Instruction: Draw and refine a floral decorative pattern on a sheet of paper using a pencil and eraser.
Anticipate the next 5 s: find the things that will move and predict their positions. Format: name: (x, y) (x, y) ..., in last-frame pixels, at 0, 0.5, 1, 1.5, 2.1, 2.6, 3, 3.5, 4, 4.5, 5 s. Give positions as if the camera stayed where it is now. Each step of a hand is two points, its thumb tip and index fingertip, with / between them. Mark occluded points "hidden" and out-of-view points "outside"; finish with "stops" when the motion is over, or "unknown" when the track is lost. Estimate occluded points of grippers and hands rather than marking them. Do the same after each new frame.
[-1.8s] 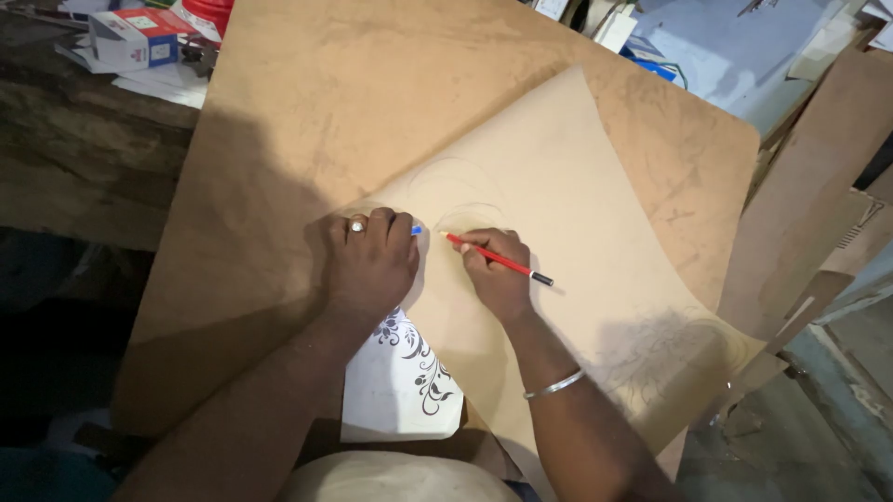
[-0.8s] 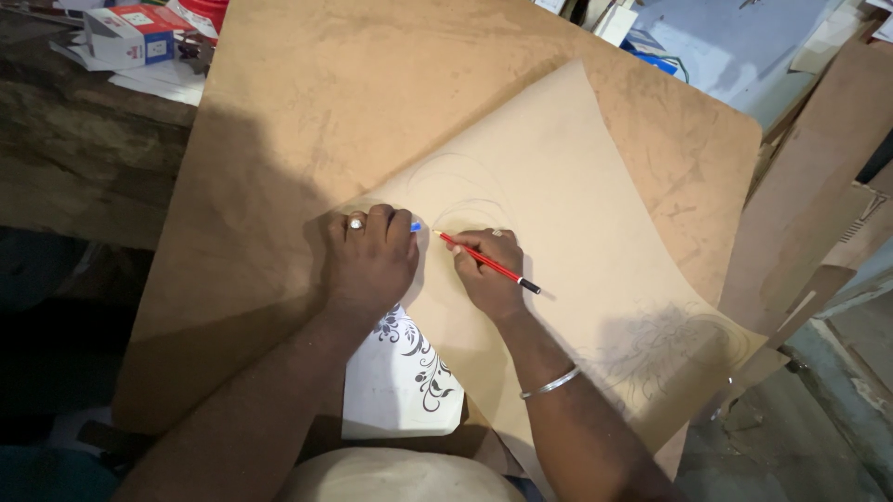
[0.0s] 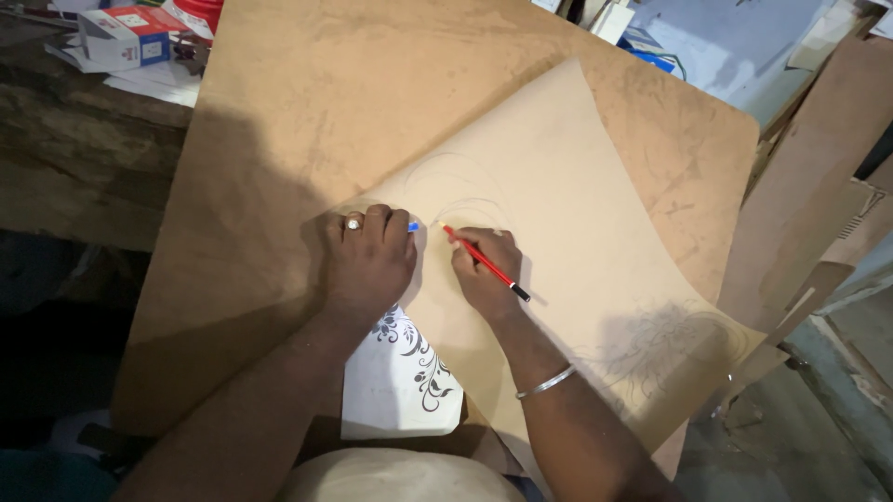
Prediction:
red pencil: (484, 261) (492, 258) (494, 258) (487, 259) (498, 258) (505, 264) (510, 269) (516, 278) (522, 286) (524, 295) (557, 309)
right hand: (454, 247)/(454, 239) (466, 241)/(466, 230) (474, 238)/(473, 229) (462, 240)/(463, 232) (481, 237)/(479, 229) (489, 242)/(488, 233) (495, 248)/(495, 238) (503, 257)/(501, 246) (508, 265)/(507, 256) (510, 270)/(511, 264) (537, 283)/(537, 275)

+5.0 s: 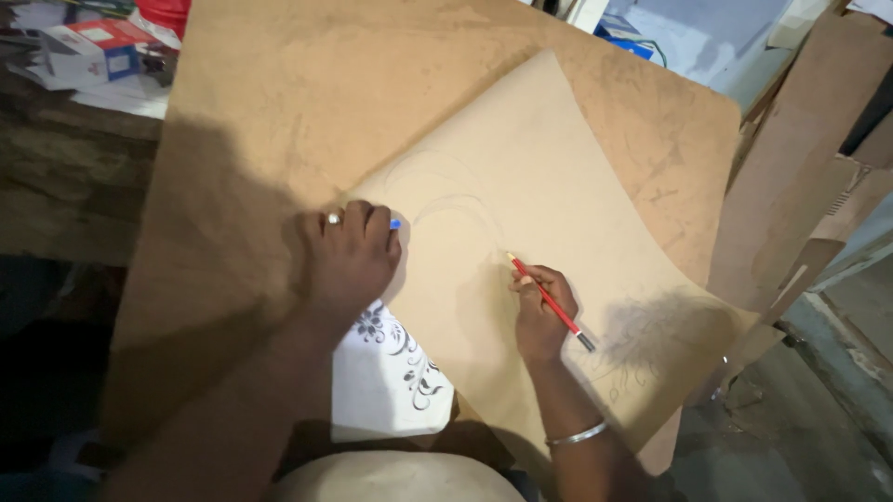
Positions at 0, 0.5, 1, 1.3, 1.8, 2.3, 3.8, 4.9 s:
red pencil: (550, 301) (552, 273) (558, 228) (551, 228) (548, 227) (547, 238) (537, 299) (530, 315)
white eraser with blue sleeve: (395, 224) (398, 143) (400, 147) (397, 152) (394, 152) (390, 153) hidden (503, 293)
large brown drawing paper: (541, 262) (507, 244) stops
white sheet with black floral print: (384, 370) (340, 294) stops
left hand: (390, 229)/(376, 212) (391, 157)/(379, 139) (396, 162)/(384, 143) (396, 166)/(383, 146) (390, 168)/(379, 149) (391, 166)/(376, 151) unknown
right hand: (529, 275)/(529, 268) (519, 262)/(517, 254) (527, 220)/(522, 216) (521, 219)/(516, 215) (519, 220)/(514, 216) (520, 233)/(513, 228) (508, 300)/(507, 301) (502, 314)/(515, 293)

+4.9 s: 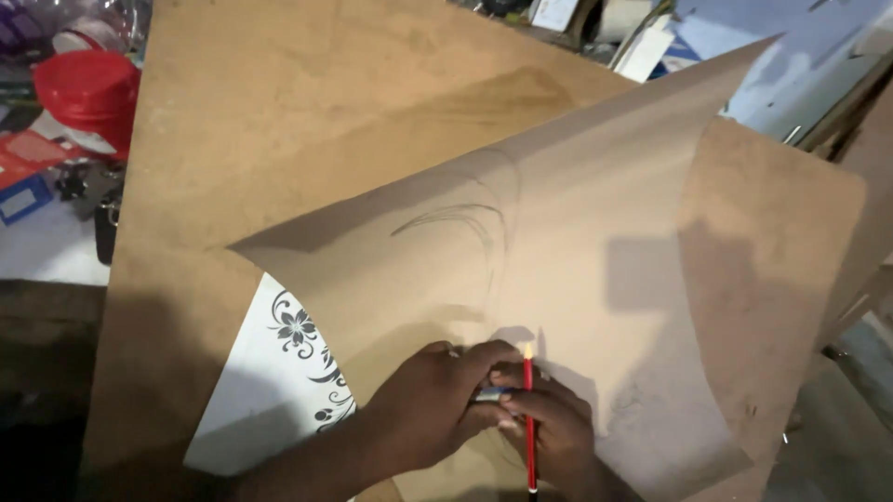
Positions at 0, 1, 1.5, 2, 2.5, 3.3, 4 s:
red pencil: (530, 421) (516, 447) (509, 385) (505, 341) (509, 386) (466, 281) (451, 273)
white eraser with blue sleeve: (491, 395) (491, 406) (489, 342) (485, 301) (487, 341) (438, 247) (414, 240)
left hand: (502, 417)/(508, 353) (417, 298)/(394, 238) (410, 299)/(393, 236) (407, 300)/(389, 236) (401, 295)/(381, 234) (390, 302)/(363, 230) (390, 300)/(332, 222)
right hand: (493, 418)/(508, 391) (492, 425)/(491, 409) (495, 368)/(488, 352) (496, 329)/(484, 311) (492, 368)/(489, 351) (462, 273)/(443, 256) (444, 269)/(423, 255)

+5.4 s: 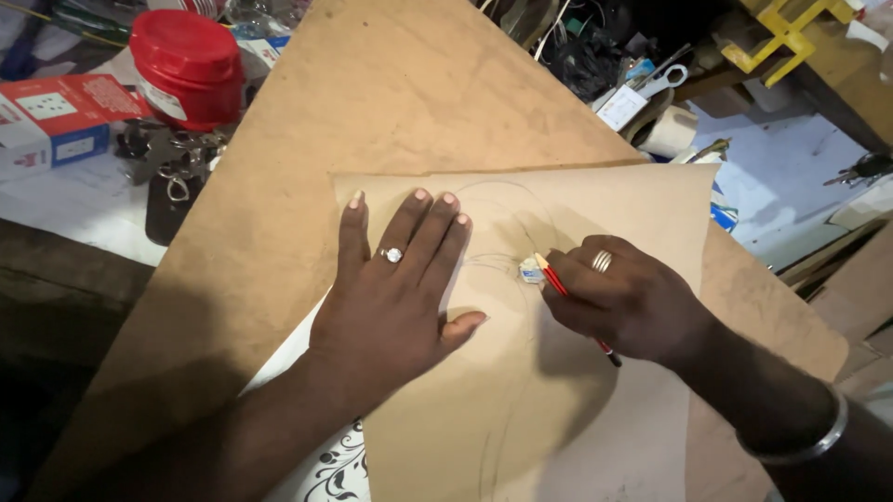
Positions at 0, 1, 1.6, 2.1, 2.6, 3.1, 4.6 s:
red pencil: (575, 308) (560, 305) (548, 298) (568, 295) (609, 341) (597, 452) (660, 463)
white eraser with blue sleeve: (533, 271) (518, 269) (508, 266) (526, 275) (568, 303) (563, 399) (528, 250)
left hand: (478, 318)/(456, 219) (482, 320)/(461, 221) (483, 320)/(462, 221) (485, 321)/(465, 222) (489, 327)/(473, 230) (513, 391)/(528, 322) (493, 257)/(526, 224)
right hand: (554, 301)/(542, 265) (551, 310)/(548, 298) (546, 302)/(545, 290) (573, 300)/(554, 287) (589, 339)/(578, 315) (556, 407)/(578, 402) (616, 423)/(610, 392)

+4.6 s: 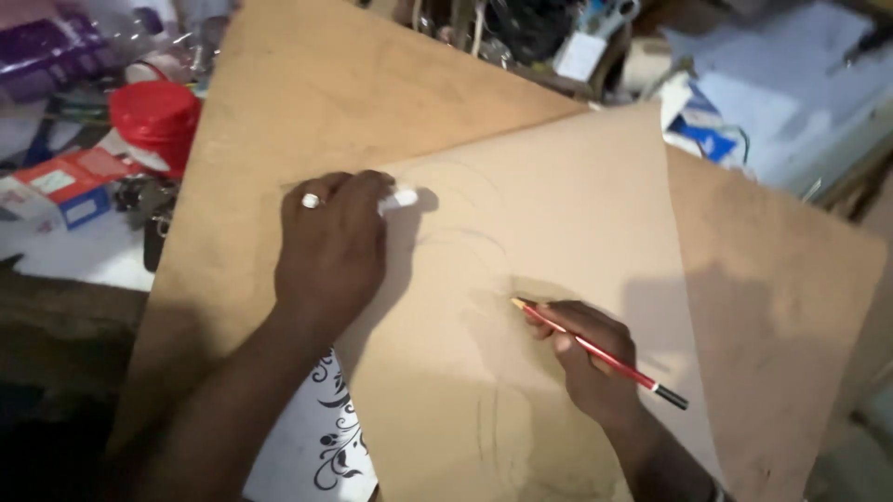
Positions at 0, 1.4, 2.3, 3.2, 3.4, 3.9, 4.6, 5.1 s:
red pencil: (599, 353) (475, 173) (513, 164) (565, 181) (573, 188) (587, 210) (593, 196) (498, 161)
white eraser with blue sleeve: (399, 201) (389, 229) (395, 220) (397, 220) (397, 220) (399, 218) (398, 218) (397, 225)
left hand: (374, 216)/(385, 179) (376, 232)/(374, 210) (379, 226)/(378, 194) stops
right hand: (551, 330)/(541, 305) (418, 186)/(405, 176) (452, 170)/(443, 162) (501, 182)/(498, 175) (508, 189)/(506, 183) (523, 212)/(521, 207) (531, 203)/(522, 199) (440, 171)/(433, 162)

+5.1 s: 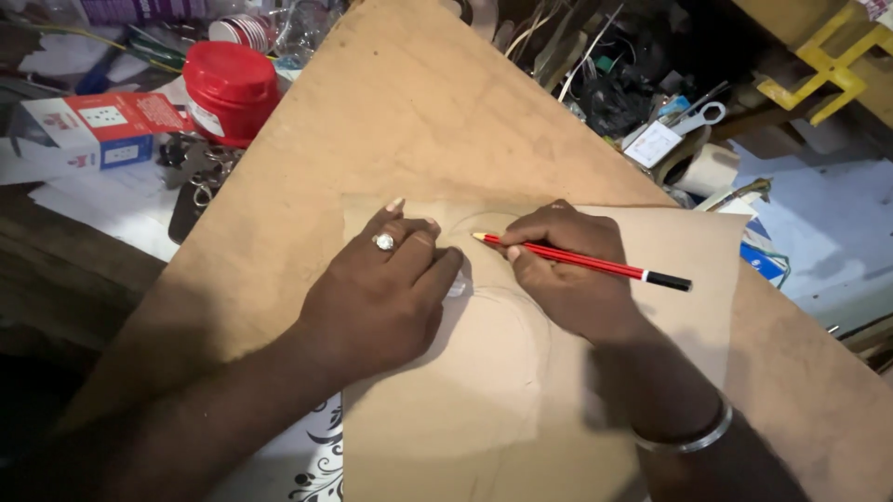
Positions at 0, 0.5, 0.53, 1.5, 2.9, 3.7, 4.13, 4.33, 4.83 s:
red pencil: (582, 261) (554, 262) (554, 262) (621, 257) (687, 339) (675, 397) (661, 437) (652, 456) outside
white eraser with blue sleeve: (456, 287) (457, 285) (457, 285) (460, 283) (465, 282) (465, 278) stops
left hand: (436, 282)/(451, 251) (440, 282)/(451, 249) (440, 282)/(451, 248) (441, 278)/(455, 250) (439, 287)/(463, 247) (437, 281)/(463, 244) (443, 279)/(467, 242) stops
right hand: (516, 247)/(513, 236) (488, 249)/(485, 238) (488, 249)/(485, 239) (555, 235)/(552, 225) (622, 306)/(616, 299) (605, 352)/(605, 354) (601, 399)/(596, 392) (591, 417)/(589, 410) (561, 475)/(563, 478)

